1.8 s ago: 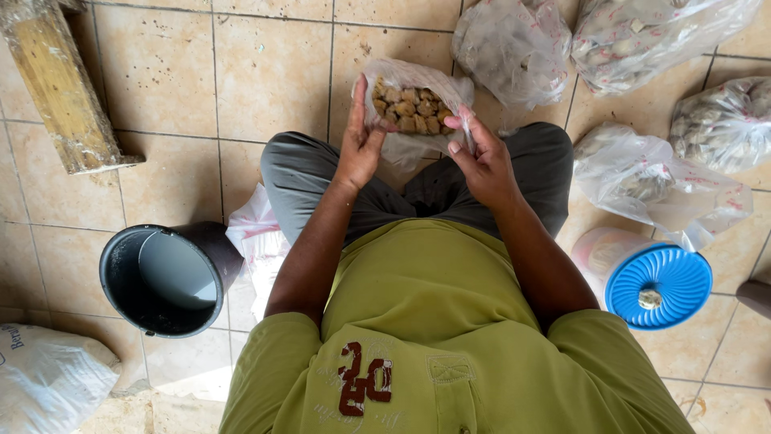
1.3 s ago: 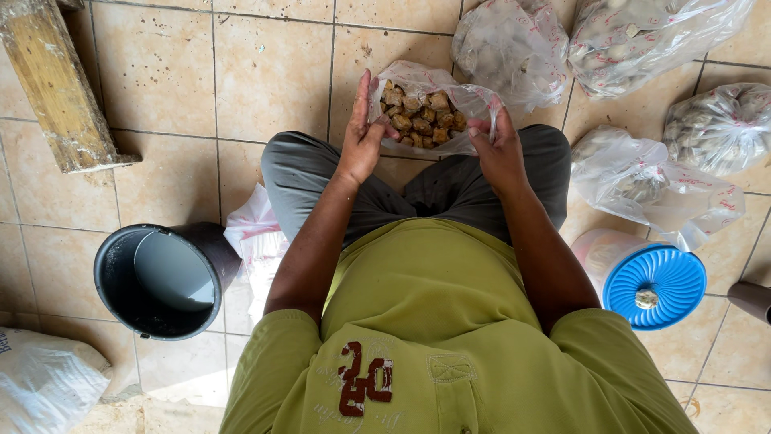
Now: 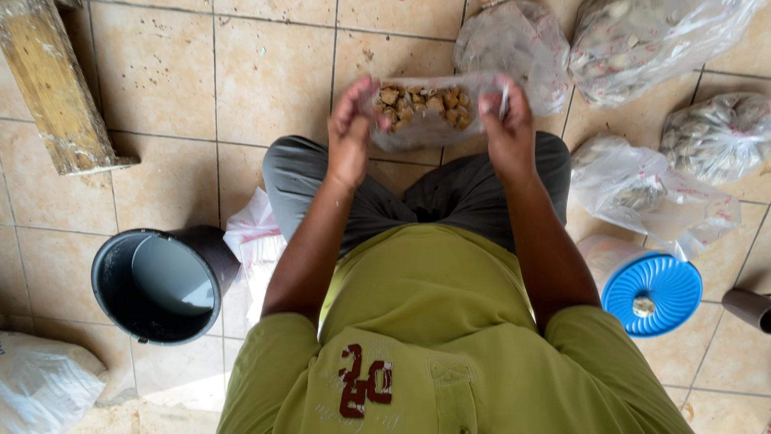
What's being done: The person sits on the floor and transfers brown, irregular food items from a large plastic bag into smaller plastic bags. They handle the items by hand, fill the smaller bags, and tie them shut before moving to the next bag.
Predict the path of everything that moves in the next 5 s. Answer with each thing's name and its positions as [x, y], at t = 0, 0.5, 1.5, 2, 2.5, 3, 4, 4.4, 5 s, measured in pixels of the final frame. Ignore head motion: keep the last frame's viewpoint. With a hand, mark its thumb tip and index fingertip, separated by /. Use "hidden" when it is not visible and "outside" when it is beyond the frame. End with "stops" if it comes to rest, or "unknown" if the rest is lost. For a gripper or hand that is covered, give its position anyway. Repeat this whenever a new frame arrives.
clear plastic bag of brown food chunks: [425, 110] [439, 112] [420, 126] [428, 128] [421, 125] [426, 124] [420, 127] [432, 113] [430, 108]
left hand: [367, 114]/[363, 76] [399, 134]/[408, 100] [403, 143]/[386, 106] [387, 117]/[389, 107] [360, 103]/[339, 95] [415, 124]/[419, 104] [389, 123]/[386, 119] [394, 101]/[397, 98] [400, 97]/[381, 75]
right hand: [483, 104]/[497, 76] [478, 105]/[480, 98] [435, 137]/[432, 132] [467, 123]/[458, 97] [471, 107]/[486, 91] [425, 89]/[417, 86] [449, 106]/[444, 98] [488, 77]/[479, 73] [418, 167]/[422, 148]

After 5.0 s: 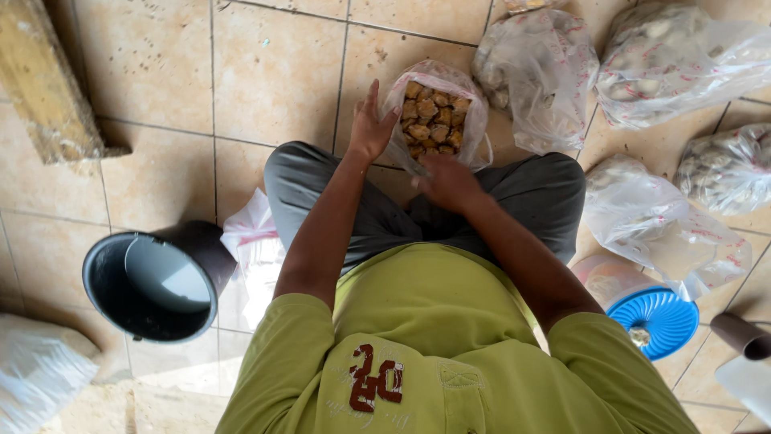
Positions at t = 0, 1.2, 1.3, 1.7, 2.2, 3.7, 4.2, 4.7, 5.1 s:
clear plastic bag of brown food chunks: [435, 117] [436, 99] [436, 99] [436, 99] [436, 99] [436, 99] [436, 99] [449, 121] [465, 123]
thin clear plastic bag with red print: hidden [274, 256] [271, 259] [332, 211] [468, 142] [356, 183] [332, 151] [305, 112] [330, 126]
left hand: [399, 102]/[379, 73] [305, 258]/[300, 253] [285, 268]/[282, 267] [315, 260]/[304, 237] [427, 189]/[380, 130] [310, 227]/[319, 192] [294, 136]/[292, 106] [413, 123]/[386, 95] [421, 126]/[414, 104]
right hand: [417, 181]/[423, 158] [472, 142]/[475, 134] [469, 144]/[471, 135] [399, 229]/[401, 160] [497, 169]/[509, 164] [385, 173]/[388, 167] [415, 161]/[416, 127] [503, 138]/[502, 120] [501, 143]/[512, 130]

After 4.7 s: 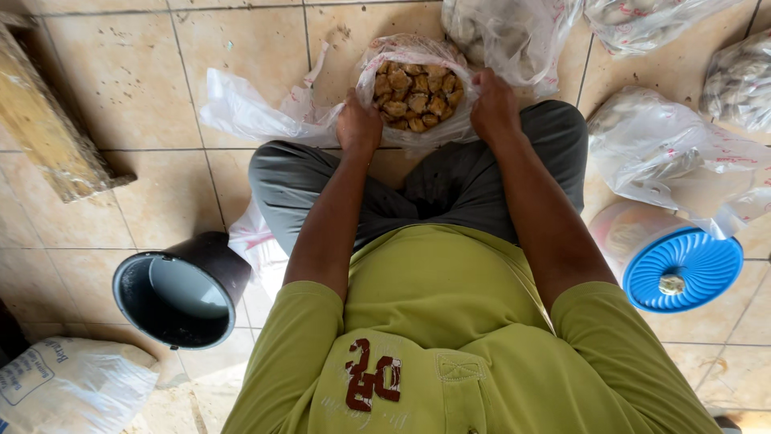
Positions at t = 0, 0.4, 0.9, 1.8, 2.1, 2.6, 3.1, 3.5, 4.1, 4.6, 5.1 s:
thin clear plastic bag with red print: [271, 113] [299, 122] [284, 110] [324, 130] [331, 112] [335, 100] [344, 100] [340, 101] [328, 104] stops
handful of brown food chunks: hidden hidden hidden hidden hidden hidden hidden [434, 113] [338, 95] hidden hidden
left hand: [381, 102]/[349, 78] [389, 104]/[379, 82] [372, 122]/[342, 87] [381, 208]/[386, 148] [361, 200]/[346, 149] [336, 158]/[297, 115] [341, 165]/[309, 123] [351, 158]/[319, 111] [331, 167]/[294, 119] [324, 171]/[290, 129] [326, 172]/[290, 130]
right hand: [482, 98]/[477, 80] [479, 105]/[488, 88] [439, 90]/[430, 62] [374, 160]/[355, 153] [362, 101]/[359, 108] [423, 61]/[427, 57] [420, 109]/[416, 88] [448, 80]/[417, 110] [395, 75]/[383, 67] [435, 113]/[432, 97] [396, 104]/[407, 81]

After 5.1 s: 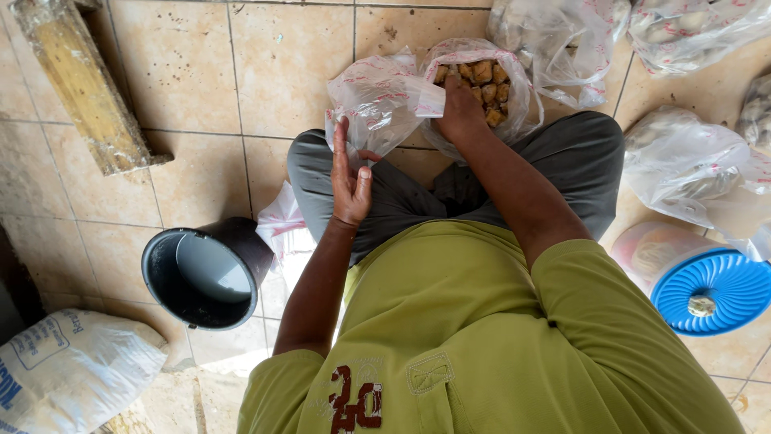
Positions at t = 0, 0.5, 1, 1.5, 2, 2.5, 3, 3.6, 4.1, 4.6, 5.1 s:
thin clear plastic bag with red print: [377, 104] [376, 93] [376, 98] [370, 103] [386, 93] [377, 88] [372, 101] [375, 106] [367, 99] [380, 109] [352, 130]
left hand: [366, 164]/[335, 122] [378, 129]/[344, 90] [376, 153]/[342, 111] [357, 136]/[330, 116] [368, 128]/[316, 92] [361, 134]/[320, 94] [365, 157]/[326, 114] [360, 157]/[323, 116] [356, 107]/[320, 82] [373, 166]/[345, 119] [344, 171]/[298, 145]
right hand: [432, 109]/[444, 88] [425, 128]/[413, 122] [425, 111]/[417, 105] [471, 82]/[473, 60] [458, 89]/[445, 64] [429, 76]/[427, 61] [406, 129]/[398, 130] [450, 105]/[449, 88] [454, 94]/[450, 79] [456, 90]/[448, 61] [453, 89]/[450, 69]

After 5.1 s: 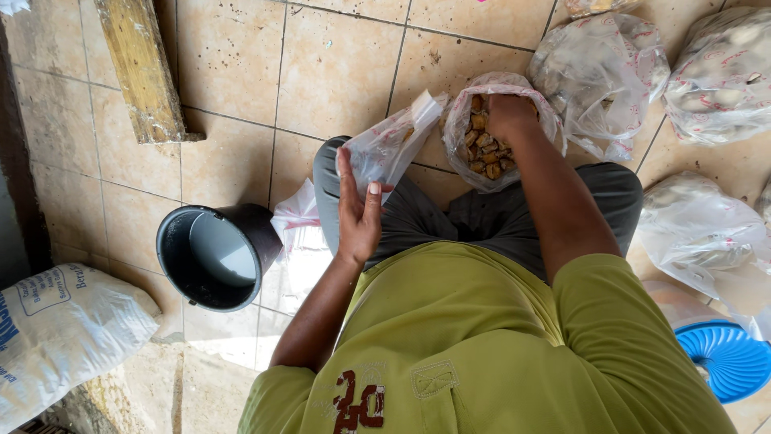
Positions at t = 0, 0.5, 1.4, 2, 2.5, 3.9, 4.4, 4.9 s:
thin clear plastic bag with red print: [389, 145] [422, 129] [447, 86] [438, 96] [440, 87] stops
left hand: [375, 182]/[335, 150] [418, 199]/[392, 140] [420, 138]/[394, 91] [401, 156]/[384, 113] [400, 144]/[396, 100] [406, 159]/[400, 121] [403, 159]/[389, 121] [405, 156]/[391, 117]
right hand: [488, 119]/[489, 99] [399, 145]/[390, 146] [505, 125]/[507, 118] [487, 143]/[490, 121] [481, 141]/[483, 129] [490, 161]/[487, 144] [482, 124]/[483, 111] [501, 136]/[505, 122]

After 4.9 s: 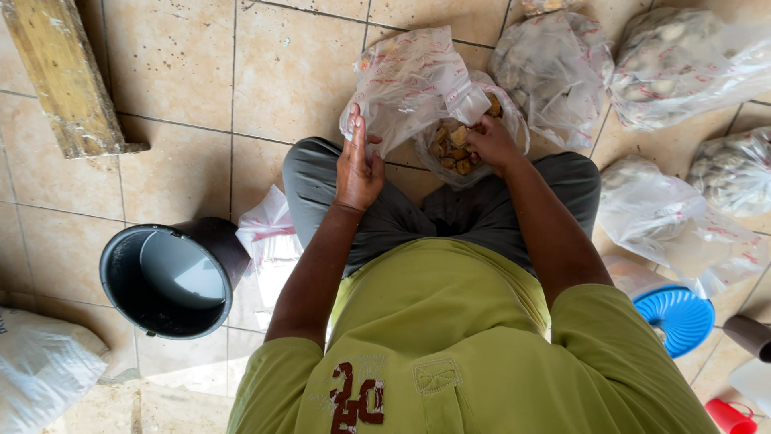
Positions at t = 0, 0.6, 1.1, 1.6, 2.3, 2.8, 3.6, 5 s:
thin clear plastic bag with red print: [410, 87] [412, 84] [406, 84] [411, 84] [412, 83] [411, 80] [410, 91] [405, 59]
handful of brown food chunks: hidden [436, 141] [389, 97] hidden hidden hidden hidden hidden
left hand: [373, 153]/[359, 114] [379, 150]/[368, 111] [382, 153]/[370, 117] [379, 157]/[368, 122] [378, 154]/[367, 118] [382, 149]/[370, 114] [377, 151]/[361, 119] [370, 110]/[338, 43]
right hand: [463, 130]/[465, 116] [447, 126]/[422, 124] [468, 83]/[457, 70] [448, 129]/[451, 114] [452, 136]/[458, 123] [440, 148]/[426, 148] [441, 154]/[439, 135] [422, 25]/outside

